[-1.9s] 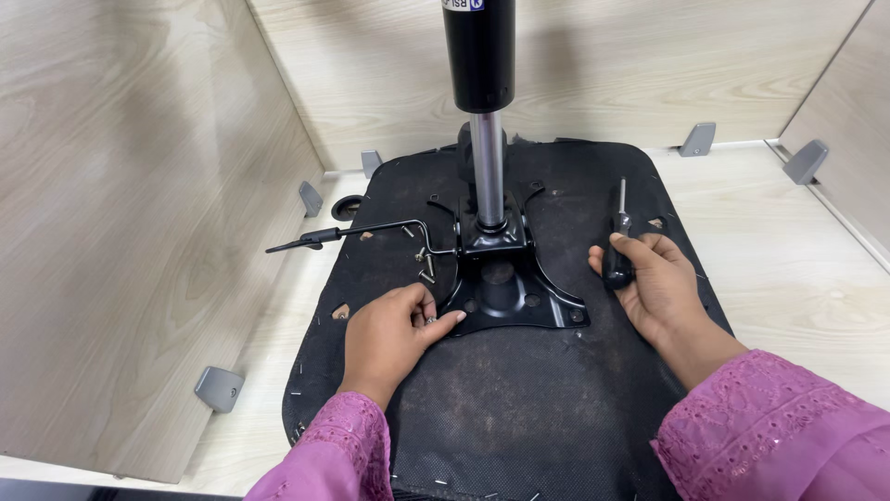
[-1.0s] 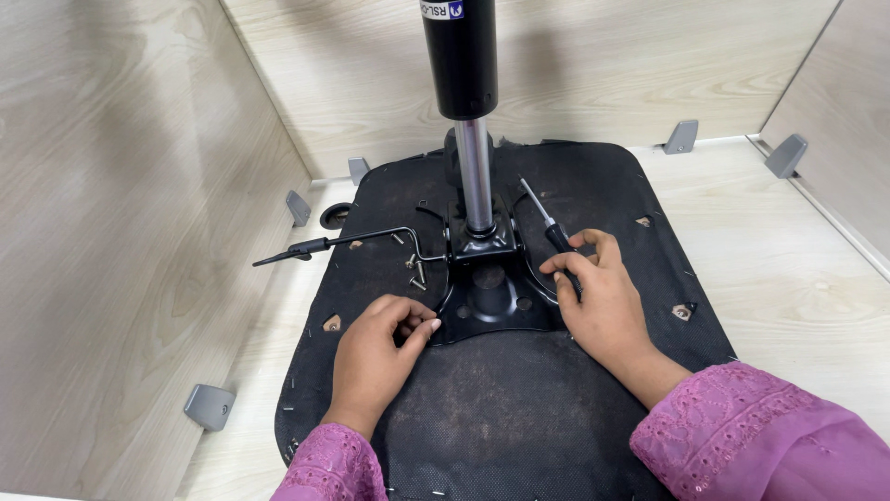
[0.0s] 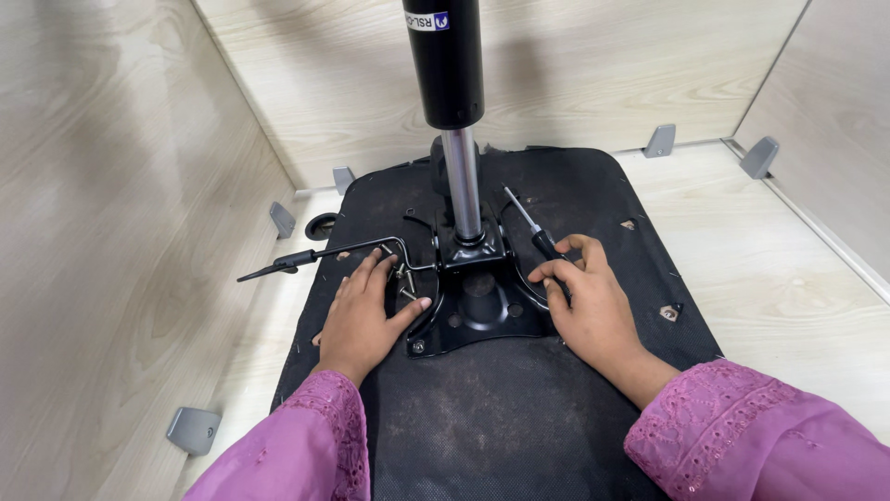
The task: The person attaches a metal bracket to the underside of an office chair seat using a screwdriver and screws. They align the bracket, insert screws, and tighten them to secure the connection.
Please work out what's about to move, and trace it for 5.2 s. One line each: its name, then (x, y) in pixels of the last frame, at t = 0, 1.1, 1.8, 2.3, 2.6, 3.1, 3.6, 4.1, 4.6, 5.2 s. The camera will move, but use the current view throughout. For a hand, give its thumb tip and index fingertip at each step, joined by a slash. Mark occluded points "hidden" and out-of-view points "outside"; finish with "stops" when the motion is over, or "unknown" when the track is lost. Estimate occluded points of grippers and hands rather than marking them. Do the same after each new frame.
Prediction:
black-handled screwdriver: (542, 242) (569, 248) (434, 344) (414, 307) (391, 282) (397, 284) (397, 299) (391, 299) (387, 302) (368, 307)
black metal chair bracket with gas cylinder and lever: (473, 255) (473, 255) (473, 255) (473, 255) (473, 255) (465, 256) (477, 227) (498, 199) (524, 193) (547, 185)
left hand: (425, 305)/(387, 261) (407, 279)/(398, 272) (403, 295)/(392, 280) (393, 291)/(390, 282) (398, 294)/(391, 255) (404, 312)/(394, 262) (407, 317)/(396, 271) (399, 321)/(389, 274) (392, 323)/(386, 275) (368, 323)/(380, 287)
right hand: (548, 284)/(536, 277) (592, 257)/(588, 239) (432, 367)/(445, 331) (410, 341)/(406, 291) (395, 308)/(378, 263) (428, 135)/(459, 14) (452, 108)/outside (484, 79)/outside (526, 67)/outside (553, 62)/outside

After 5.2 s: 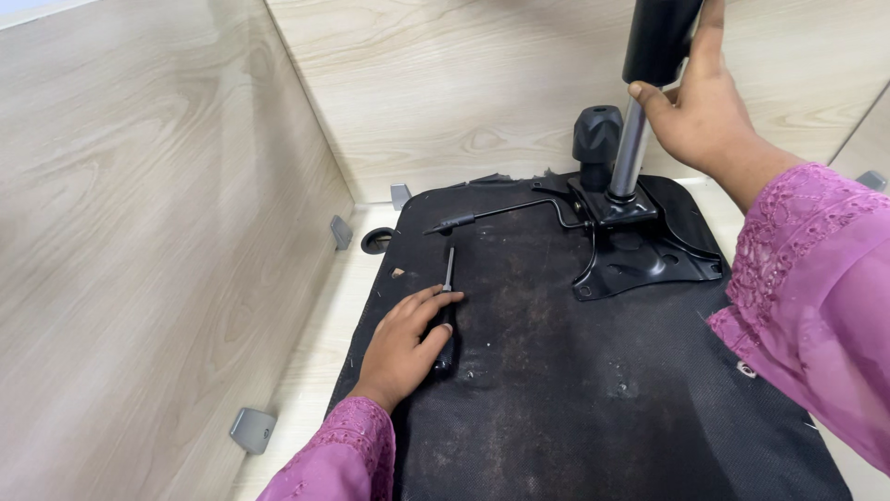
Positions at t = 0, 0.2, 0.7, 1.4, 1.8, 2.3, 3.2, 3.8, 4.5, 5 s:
black-handled screwdriver: (446, 312) (442, 313) (439, 316) (439, 308) (439, 308) (445, 305) (450, 302) (449, 301) (449, 303) (438, 295)
black metal chair bracket with gas cylinder and lever: (620, 212) (618, 212) (611, 220) (611, 221) (610, 232) (602, 245) (598, 247) (583, 238) (556, 244) (572, 259)
left hand: (448, 327)/(458, 294) (443, 326)/(453, 298) (439, 332)/(449, 301) (438, 325)/(448, 296) (440, 323)/(449, 296) (444, 318)/(451, 289) (448, 314)/(455, 286) (450, 315)/(457, 286) (448, 314)/(453, 287) (445, 302)/(440, 279)
right hand: (646, 92)/outside (635, 93)/(711, 9) (623, 102)/(676, 49) (599, 111)/(623, 109) (595, 118)/(622, 120) (583, 132)/(605, 130) (676, 246)/(668, 252) (630, 249)/(643, 259) (600, 260)/(613, 274) (617, 284)/(637, 299)

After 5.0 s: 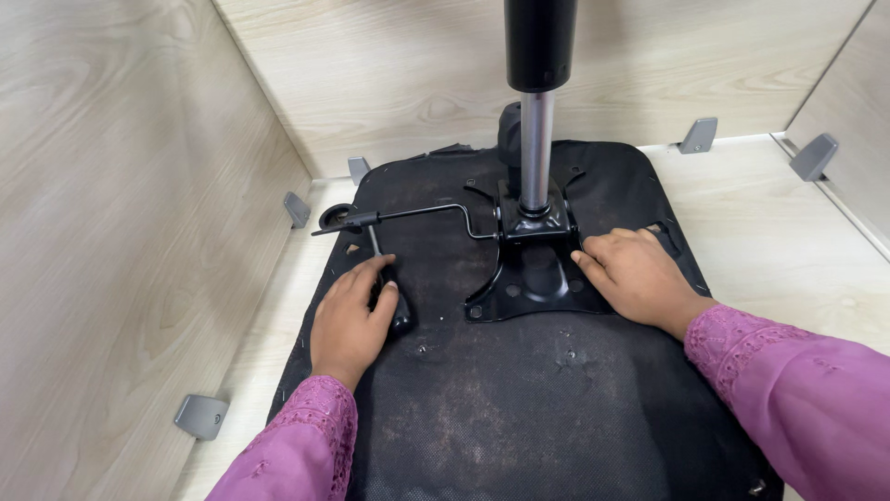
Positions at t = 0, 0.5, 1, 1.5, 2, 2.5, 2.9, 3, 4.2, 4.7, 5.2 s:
black-handled screwdriver: (385, 277) (386, 270) (386, 269) (389, 268) (393, 268) (402, 269) (404, 269) (403, 270) (420, 271) stops
black metal chair bracket with gas cylinder and lever: (535, 228) (541, 231) (539, 232) (542, 239) (538, 258) (526, 253) (522, 246) (518, 245) (517, 241) (518, 246) (516, 249)
left hand: (391, 285)/(388, 259) (392, 279)/(387, 255) (392, 280)/(386, 253) (394, 280)/(388, 254) (396, 281)/(384, 253) (403, 282)/(395, 257) (409, 281)/(399, 254) (416, 283)/(398, 253) (467, 331)/(458, 282) (528, 341)/(521, 291) (534, 338)/(480, 276)
right hand: (576, 259)/(598, 273) (585, 266)/(597, 242) (517, 167)/(527, 166) (508, 165)/(526, 177) (500, 182)/(514, 197) (488, 176)/(501, 190) (483, 201)/(501, 187) (494, 244)/(521, 194) (545, 328)/(558, 275) (554, 327)/(564, 290) (575, 292)/(584, 280)

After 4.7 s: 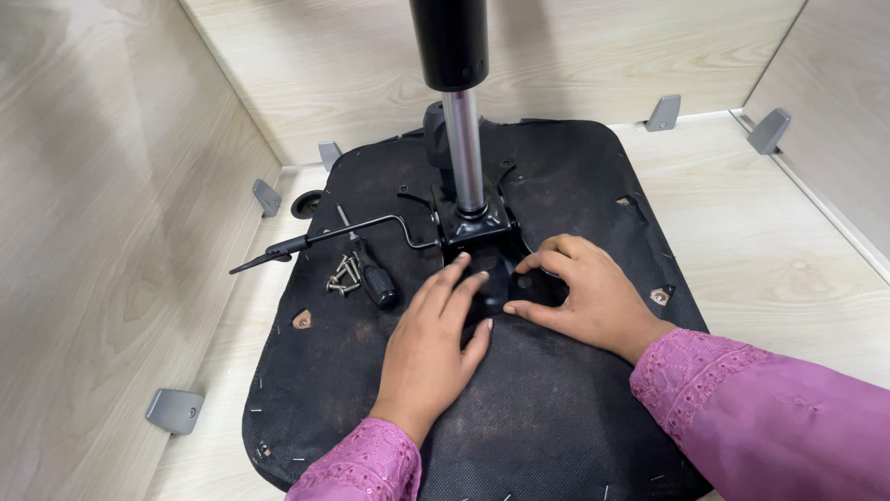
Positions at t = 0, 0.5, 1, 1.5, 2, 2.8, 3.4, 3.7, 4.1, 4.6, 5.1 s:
black metal chair bracket with gas cylinder and lever: (476, 230) (474, 232) (476, 232) (473, 235) (473, 233) (467, 231) (471, 223) (473, 221) (471, 221) (475, 212) (477, 202)
left hand: (487, 324)/(478, 274) (493, 320)/(440, 261) (490, 318)/(453, 271) (471, 326)/(445, 274) (433, 339)/(422, 329) (396, 313)/(389, 303) (398, 297)/(389, 294) (401, 290)/(392, 280) (399, 292)/(397, 273) (375, 317)/(399, 273) (423, 330)/(390, 282)
right hand: (514, 309)/(524, 271) (535, 273)/(545, 261) (537, 273)/(549, 277) (539, 293)/(545, 280) (568, 301)/(563, 299) (546, 284)/(548, 285) (558, 273)/(549, 273) (559, 274)/(549, 274) (552, 280)/(548, 274) (561, 260)/(558, 258) (566, 243)/(564, 241)

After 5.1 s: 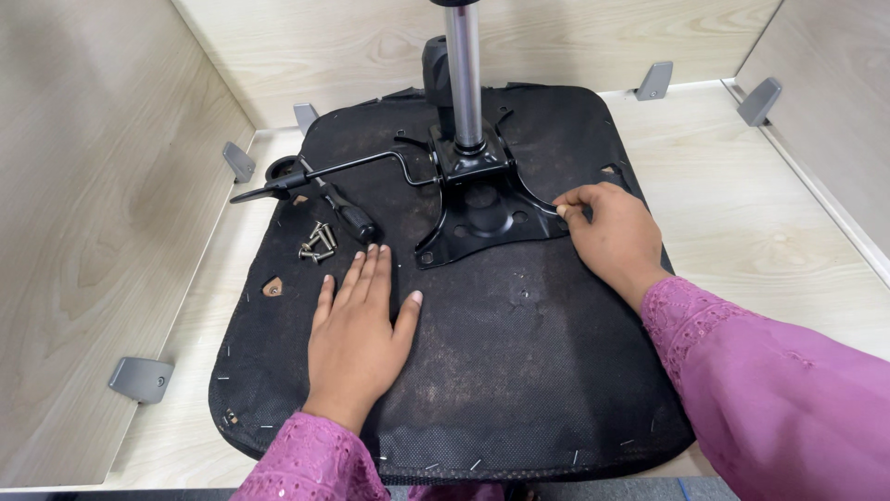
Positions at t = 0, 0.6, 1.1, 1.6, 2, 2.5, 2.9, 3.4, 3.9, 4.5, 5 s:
black metal chair bracket with gas cylinder and lever: (473, 166) (473, 160) (472, 168) (471, 186) (474, 191) (479, 200) (481, 206) (481, 204) stops
left hand: (417, 292)/(382, 243) (370, 292)/(319, 254) (374, 293)/(369, 250) (383, 296)/(419, 255) (380, 294)/(417, 281) (386, 298)/(389, 297) (388, 294)/(382, 297) (419, 299)/(405, 266) (418, 297)/(405, 277) (425, 300)/(415, 264) (424, 295)/(413, 263)
right hand: (562, 209)/(560, 208) (557, 212)/(560, 204) (557, 220)/(558, 218) (534, 247)/(555, 250) (539, 248)/(559, 251) (546, 262)/(565, 262) (551, 271)/(565, 267) (550, 268)/(557, 266) (546, 257)/(546, 259) stops

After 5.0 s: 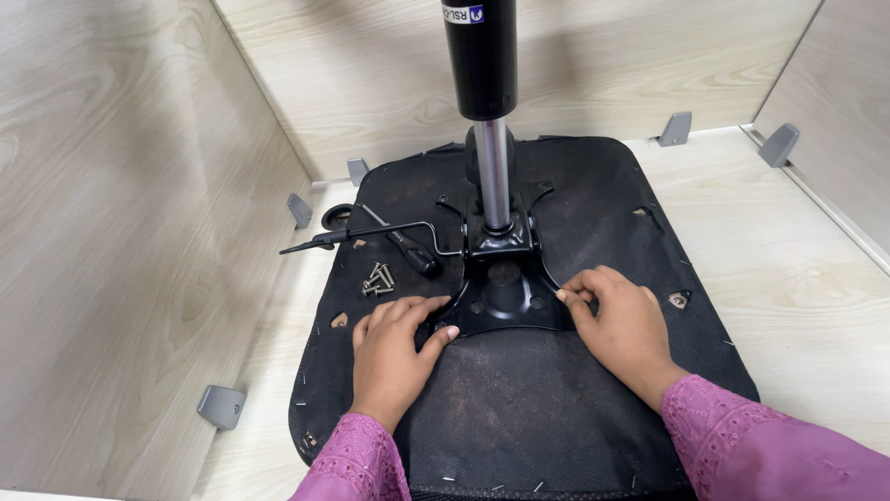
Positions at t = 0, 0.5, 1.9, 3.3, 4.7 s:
left hand: (455, 330)/(445, 301) (455, 337)/(444, 301) (441, 331)/(439, 307) (431, 317)/(438, 309) (448, 347)/(420, 319)
right hand: (562, 296)/(569, 296) (563, 296)/(568, 297) (563, 297)/(564, 294) (562, 302)/(563, 298) (579, 323)/(569, 292)

